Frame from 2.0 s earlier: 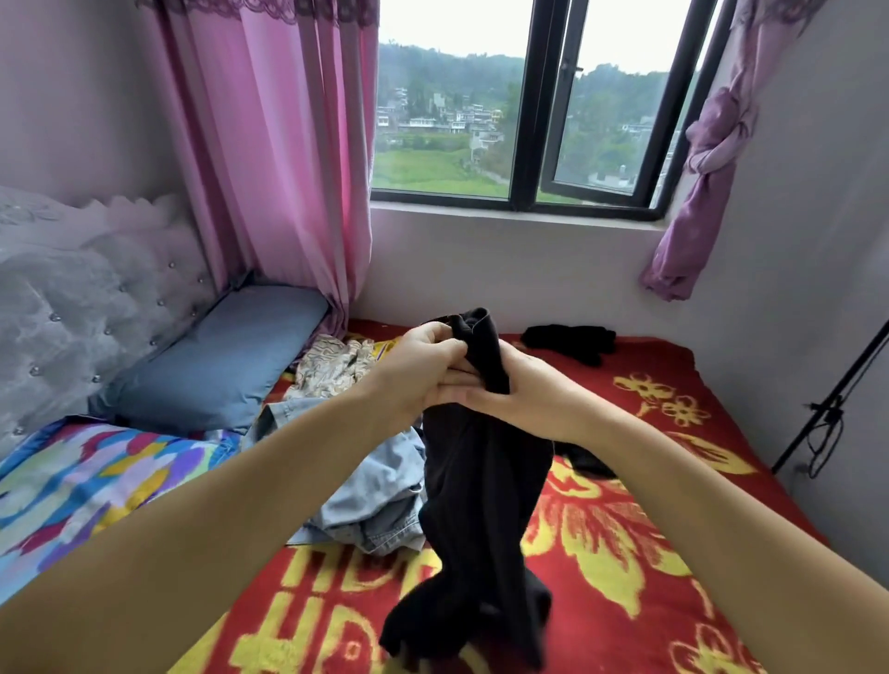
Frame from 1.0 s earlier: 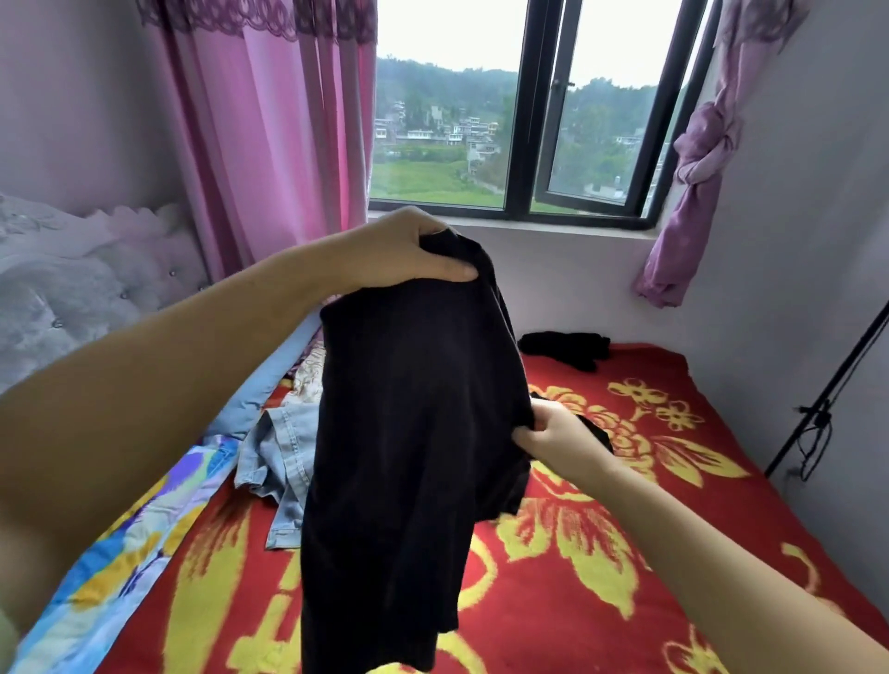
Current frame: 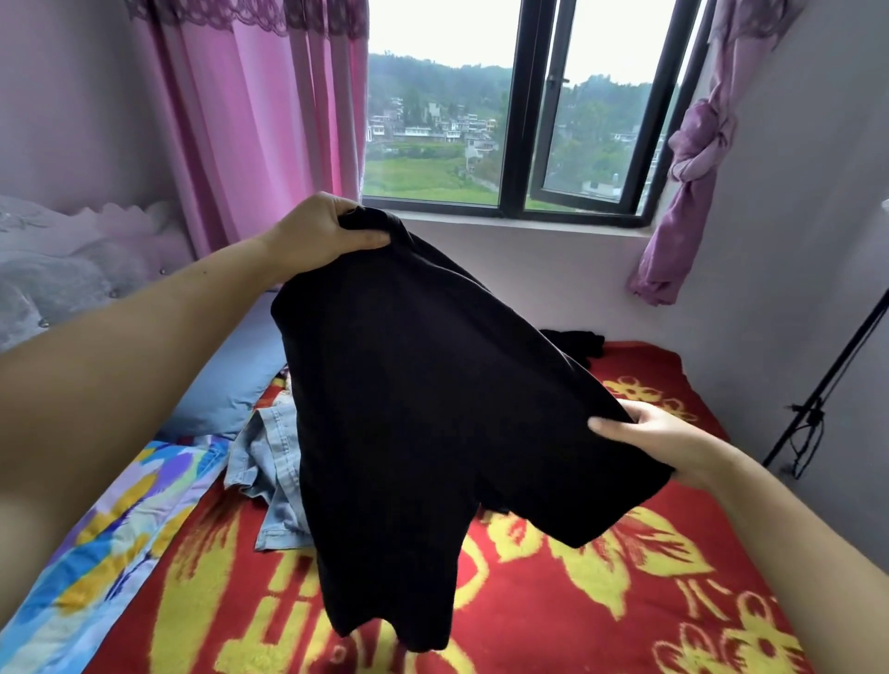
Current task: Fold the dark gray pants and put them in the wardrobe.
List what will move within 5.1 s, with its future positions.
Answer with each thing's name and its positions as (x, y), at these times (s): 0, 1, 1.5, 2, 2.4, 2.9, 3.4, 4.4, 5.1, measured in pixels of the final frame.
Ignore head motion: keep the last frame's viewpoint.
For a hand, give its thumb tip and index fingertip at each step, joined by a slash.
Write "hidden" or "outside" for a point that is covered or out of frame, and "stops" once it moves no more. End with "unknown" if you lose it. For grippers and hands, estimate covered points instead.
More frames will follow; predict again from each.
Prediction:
dark gray garment: (424, 410) (577, 356) (550, 653) (539, 656) (535, 663) (534, 613) (530, 614) (530, 633) (528, 635)
left hand: (392, 237)/(391, 232) (542, 282)/(543, 278) outside outside outside (509, 658)/(481, 618) outside (506, 620)/(498, 583) outside
right hand: (578, 425)/(569, 416) (761, 379)/(762, 375) outside outside/(547, 656) outside outside/(569, 667) outside (558, 648)/(563, 610) outside

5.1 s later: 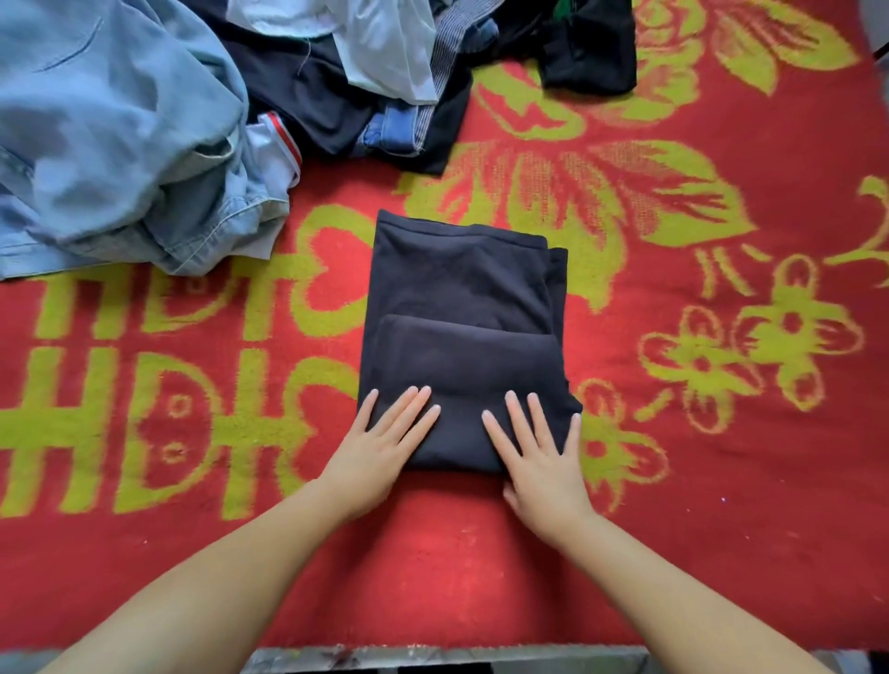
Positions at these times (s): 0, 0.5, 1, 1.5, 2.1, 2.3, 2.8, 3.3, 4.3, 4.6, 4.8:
dark gray garment: (465, 347) (471, 399) (468, 305) (474, 303) (448, 325) (441, 320) outside hidden hidden hidden hidden
left hand: (371, 475)/(420, 411) (360, 409)/(400, 428) (456, 308)/(448, 267) (442, 400)/(447, 340) (407, 378)/(444, 324) (408, 352)/(444, 307) (203, 412)/(234, 330) outside unknown
right hand: (519, 508)/(493, 425) (552, 422)/(516, 418) (476, 299)/(484, 260) (472, 375)/(477, 333) (483, 407)/(472, 332) (509, 372)/(493, 307) (373, 371)/(302, 315) outside unknown

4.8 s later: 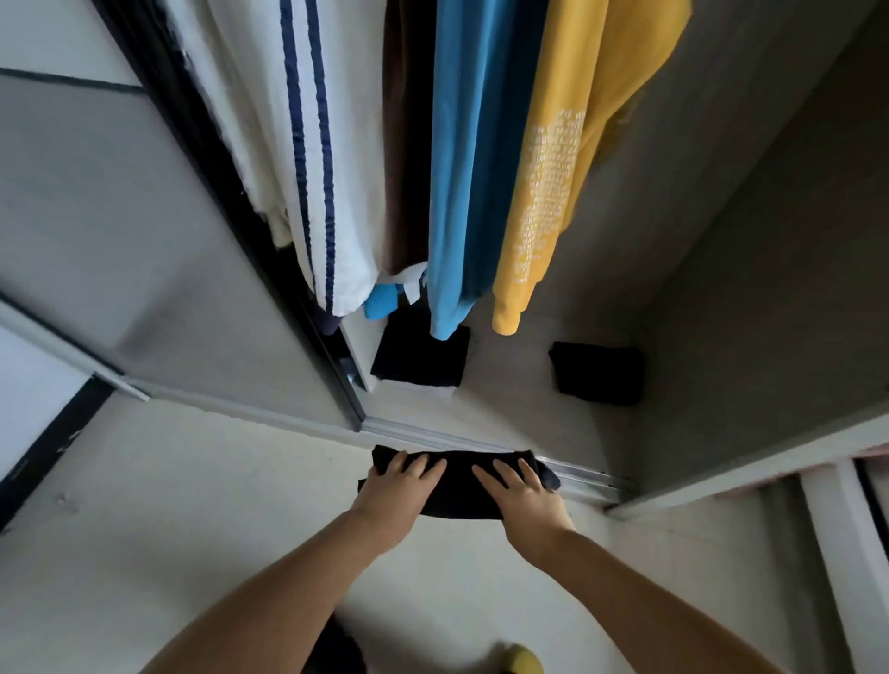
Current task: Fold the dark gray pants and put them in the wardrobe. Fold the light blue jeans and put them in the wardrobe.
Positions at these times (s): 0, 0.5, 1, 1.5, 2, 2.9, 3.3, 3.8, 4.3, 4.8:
dark gray garment: (458, 482) (387, 405) (433, 355) (413, 359) (406, 357) (406, 357) hidden hidden hidden hidden
left hand: (396, 497)/(440, 449) (370, 427)/(412, 408) (423, 335)/(449, 325) (388, 364)/(409, 339) (416, 408)/(441, 391) (583, 655)/(648, 648) outside outside outside unknown
right hand: (519, 507)/(475, 457) (447, 453)/(433, 416) (470, 368)/(465, 338) (443, 376)/(431, 347) (450, 422)/(450, 399) outside outside unknown

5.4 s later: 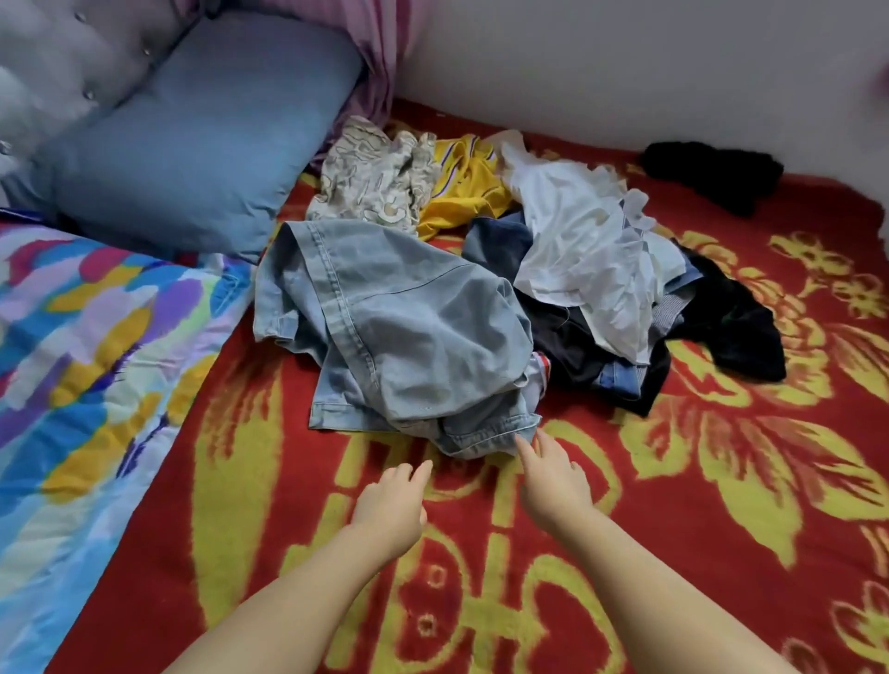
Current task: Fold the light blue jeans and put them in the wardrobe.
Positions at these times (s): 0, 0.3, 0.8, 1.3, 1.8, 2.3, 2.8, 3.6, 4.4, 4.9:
light blue denim garment: (403, 333) (399, 325) (395, 333) (444, 432) (748, 595) outside outside (865, 660) outside outside
left hand: (419, 494)/(427, 448) (464, 462)/(463, 420) (400, 442)/(411, 421) (360, 431)/(368, 398) unknown
right hand: (538, 479)/(518, 428) (513, 437)/(506, 415) (475, 435)/(476, 423) (620, 452)/(579, 396) outside unknown

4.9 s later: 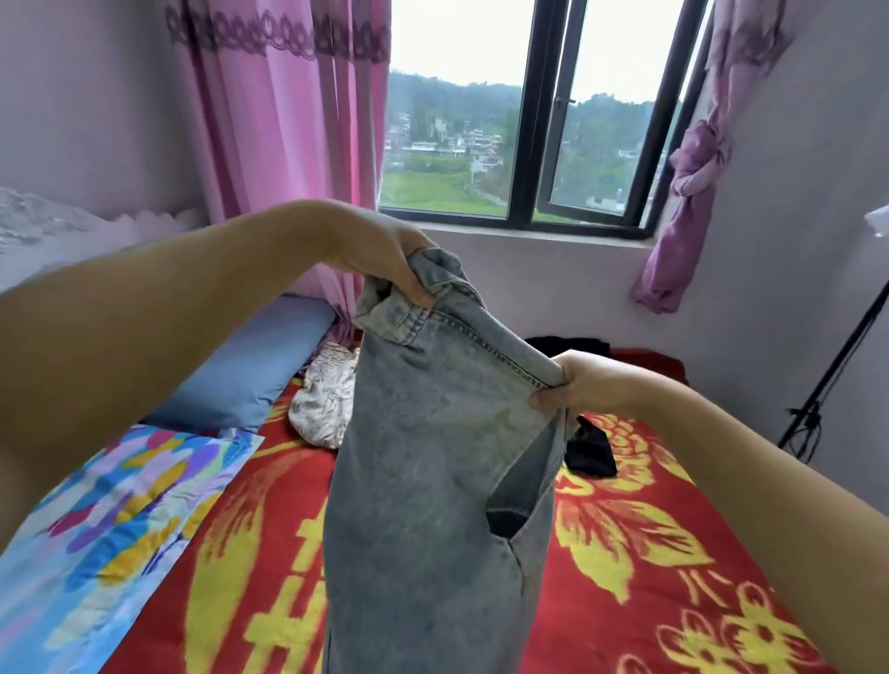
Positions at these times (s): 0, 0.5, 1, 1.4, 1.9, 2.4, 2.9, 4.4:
light blue denim garment: (444, 479) (467, 453) (469, 402) (456, 631) (457, 593) (459, 595) (462, 593) (453, 631)
left hand: (439, 314)/(437, 295) (414, 293)/(422, 287) (429, 382)/(450, 382) outside (436, 576)/(431, 541) outside/(440, 671) outside (398, 587)/(386, 602)
right hand: (536, 406)/(540, 408) (531, 345)/(524, 350) (547, 411)/(547, 415) outside (514, 670)/(518, 643) outside/(467, 657) outside (519, 631)/(532, 643)

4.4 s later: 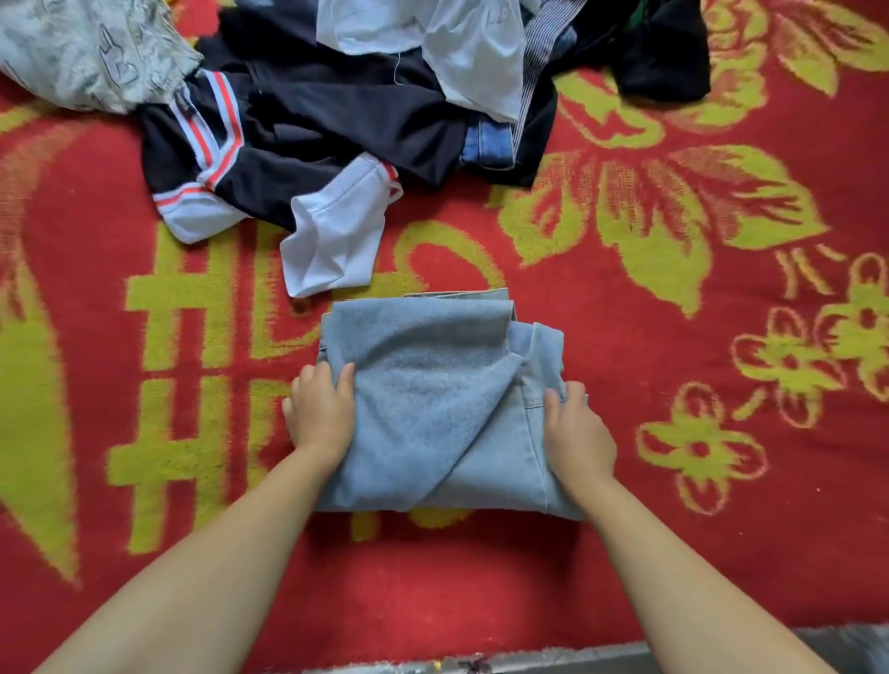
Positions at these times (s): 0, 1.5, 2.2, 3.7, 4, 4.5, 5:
light blue denim garment: (444, 406) outside hidden outside outside outside outside
left hand: (345, 363)/(331, 381) outside/(112, 562) outside outside outside outside outside
right hand: (545, 392)/(560, 396) (407, 544)/(262, 489) outside outside outside outside outside

